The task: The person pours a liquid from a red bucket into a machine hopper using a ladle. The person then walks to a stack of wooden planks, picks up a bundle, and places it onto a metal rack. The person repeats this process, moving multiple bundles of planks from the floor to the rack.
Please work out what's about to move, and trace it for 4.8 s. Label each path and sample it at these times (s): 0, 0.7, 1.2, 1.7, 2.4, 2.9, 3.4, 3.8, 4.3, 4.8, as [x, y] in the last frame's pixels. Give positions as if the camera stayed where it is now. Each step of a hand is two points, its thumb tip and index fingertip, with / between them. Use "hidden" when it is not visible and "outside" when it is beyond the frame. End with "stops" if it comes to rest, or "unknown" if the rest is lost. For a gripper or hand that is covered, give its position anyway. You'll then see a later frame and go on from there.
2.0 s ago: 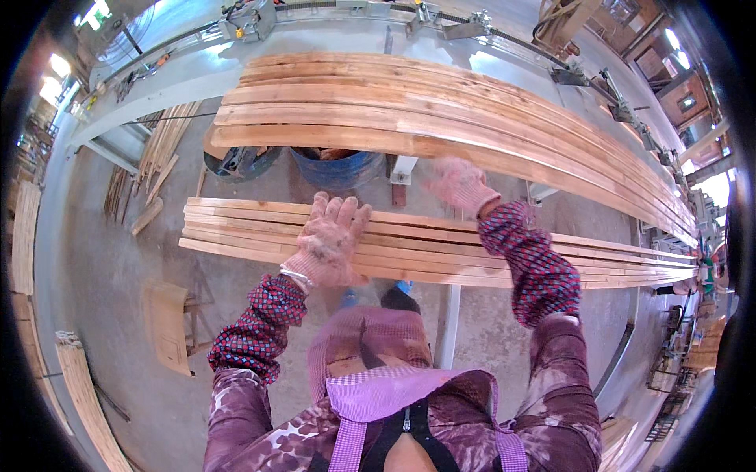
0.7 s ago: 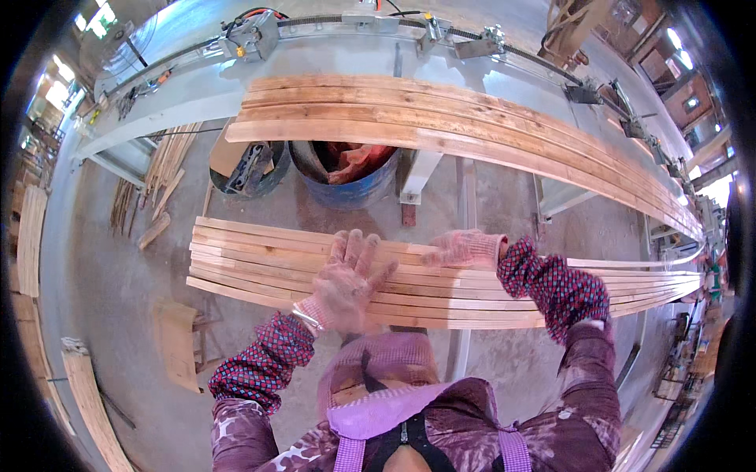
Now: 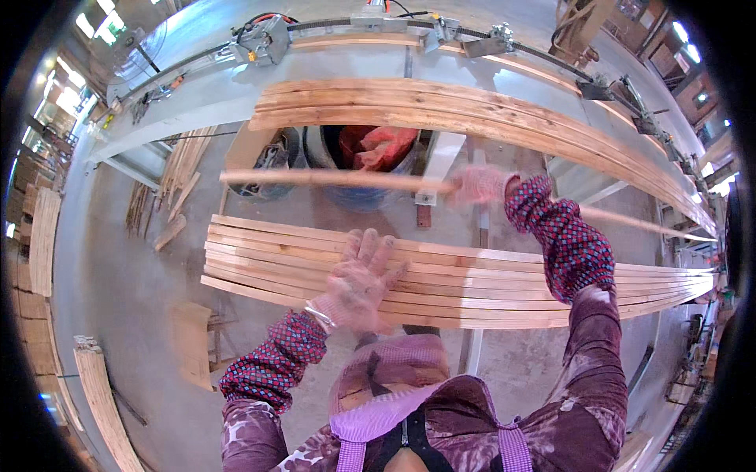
bundle of long pale wooden planks: [413, 284] [416, 286] [404, 274] [419, 267] [466, 271] [436, 305] [416, 307] [434, 311] [437, 303] [407, 366]
long pale wooden plank: [425, 184] [410, 224] hidden hidden hidden hidden hidden hidden hidden hidden
long knotty wooden plank: hidden hidden hidden [468, 211] [468, 211] [468, 211] [454, 217] [454, 262] [451, 256] [415, 320]
left hand: [393, 325]/[406, 261] [397, 328]/[411, 265] [403, 322]/[423, 263] [393, 290]/[405, 244] [302, 230]/[338, 204] [291, 261]/[328, 223] [316, 213]/[322, 187] [321, 214]/[332, 233] [313, 224]/[324, 260] [304, 250]/[318, 293]
right hand: [448, 201]/[457, 196] [432, 122]/[440, 107] [443, 242]/[451, 230] [432, 243]/[451, 224] [347, 323]/[356, 320] [329, 323]/[333, 312] [301, 318]/[312, 313] [286, 319]/[301, 319] [264, 302]/[278, 301] [254, 360]/[263, 348]

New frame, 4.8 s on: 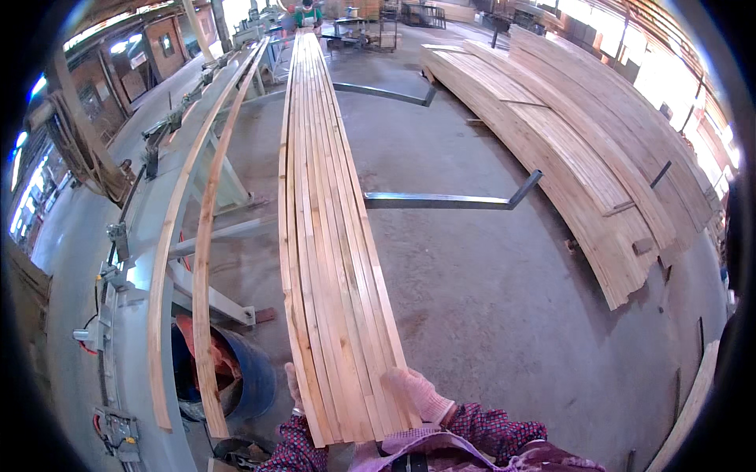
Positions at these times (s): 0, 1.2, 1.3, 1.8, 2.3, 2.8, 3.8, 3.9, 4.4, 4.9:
bundle of long pale wooden planks: [331, 248] [331, 232] [321, 239] [313, 245] [316, 247] [320, 250] [431, 229] [457, 219] [491, 203] [500, 188]
long knotty wooden plank: [287, 248] [287, 229] [279, 236] [271, 243] [256, 240] [252, 247] [387, 209] [387, 209] hidden hidden
left hand: [277, 364]/[313, 347] [276, 363]/[313, 347] [270, 364]/[307, 349] [271, 363]/[308, 350] [256, 370]/[283, 358] [281, 354]/[277, 337] [400, 320]/[423, 305] [449, 302]/[463, 289] [520, 256]/[531, 247] [513, 253]/[512, 257]
right hand: [390, 371]/[380, 373] [388, 372]/[382, 374] [380, 375]/[376, 375] [375, 377]/[374, 375] [375, 376]/[370, 377] [376, 376]/[368, 377] [494, 334]/[465, 344] [524, 318]/[495, 330] [567, 289]/[544, 293] [545, 306]/[521, 312]

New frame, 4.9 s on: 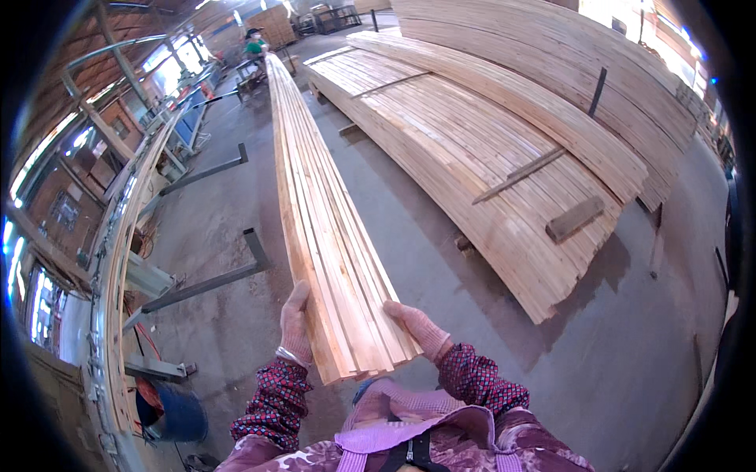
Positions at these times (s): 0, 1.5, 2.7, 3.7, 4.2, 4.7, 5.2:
bundle of long pale wooden planks: [321, 218] [537, 150] [553, 180] [532, 128] stops
long thin wooden spacer stick: [517, 178] [517, 178] [517, 178] [517, 178] [517, 178] [517, 178] [452, 193]
left hand: [301, 282]/[324, 279] [580, 166]/[577, 176] [552, 215]/[556, 216] [609, 201]/[619, 201] [518, 362]/[521, 366] outside [367, 460]/[384, 458]
right hand: [386, 305]/[373, 314] [590, 197]/[585, 210] [614, 238]/[598, 238] [618, 263]/[612, 272] [585, 293]/[582, 305] [483, 294]/[482, 293] [402, 221]/[404, 212]

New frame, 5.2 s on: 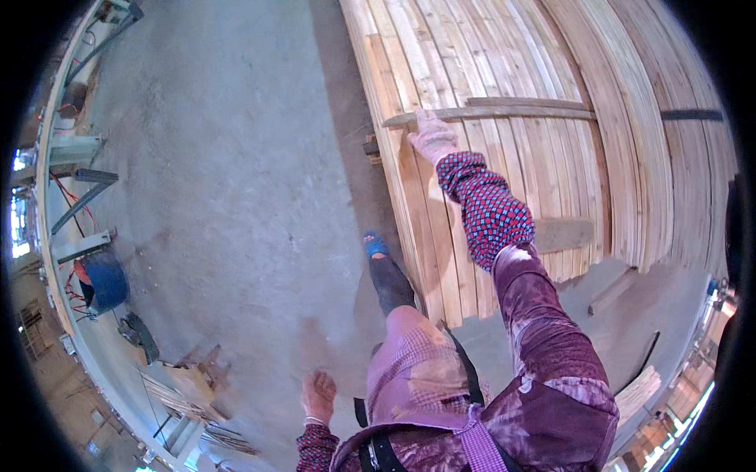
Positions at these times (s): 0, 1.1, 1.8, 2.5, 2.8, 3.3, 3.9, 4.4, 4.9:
long thin wooden spacer stick: [487, 112] [484, 116] [466, 115] stops
left hand: [307, 374]/[320, 372] [388, 224]/[383, 216] [310, 279]/[308, 274] [251, 372]/[251, 366] [230, 381]/[236, 376] [232, 378]/[238, 379] [149, 355]/[152, 354] [146, 328]/[148, 328] [131, 306]/[132, 304]
right hand: [411, 133]/[419, 120] [385, 141]/[384, 139] [375, 253]/[384, 232] [276, 301]/[285, 283] [242, 278]/[248, 270] [154, 333]/[156, 324] [141, 314]/[149, 305] [103, 250]/[104, 237] [75, 216]/[74, 202]

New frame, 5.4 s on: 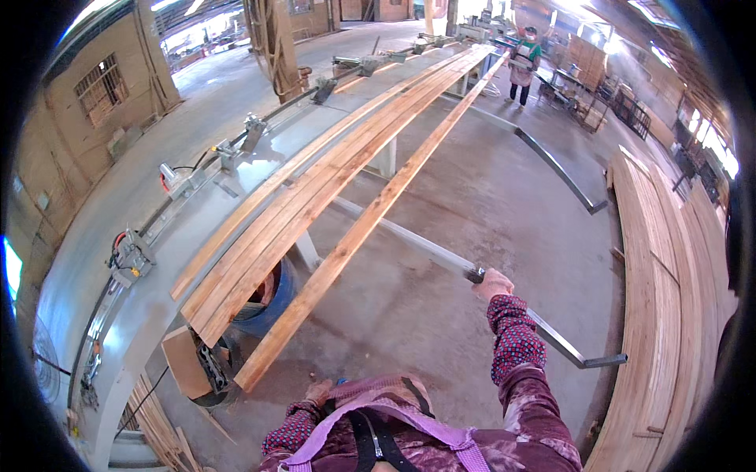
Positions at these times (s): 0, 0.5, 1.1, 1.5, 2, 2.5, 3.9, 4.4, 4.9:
left hand: [332, 387]/[330, 387] [354, 395]/[343, 396] [355, 400]/[350, 398] [350, 393]/[346, 397] [353, 403]/[348, 399] [309, 347]/[290, 319] [292, 318]/[279, 312] [285, 316]/[268, 302] [283, 315]/[263, 305]
right hand: [478, 289]/[489, 281] [478, 289]/[489, 279] [484, 288]/[494, 279] [479, 285]/[493, 275] [478, 283]/[491, 274] [479, 283]/[495, 269] [276, 267]/[271, 263] [271, 260]/[264, 256] [264, 255]/[253, 245]

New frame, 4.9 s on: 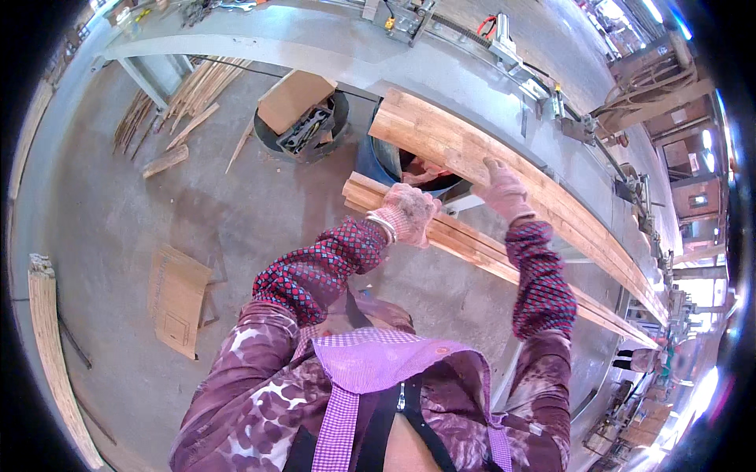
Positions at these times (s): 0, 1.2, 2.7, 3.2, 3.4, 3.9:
bundle of long orange-brown wooden planks: [472, 244] [477, 240] [507, 241] [534, 264] stops
long light-brown wooden plank: hidden [519, 163] [536, 218] [559, 244] [562, 246] [548, 242]
left hand: [425, 242]/[426, 210] [425, 242]/[442, 189] [417, 236]/[436, 178] [416, 234]/[439, 181] stops
right hand: [477, 189]/[483, 171] [476, 202]/[476, 192] [452, 193]/[461, 195] [453, 194]/[460, 192] [453, 190]/[463, 197] [440, 178]/[451, 183]

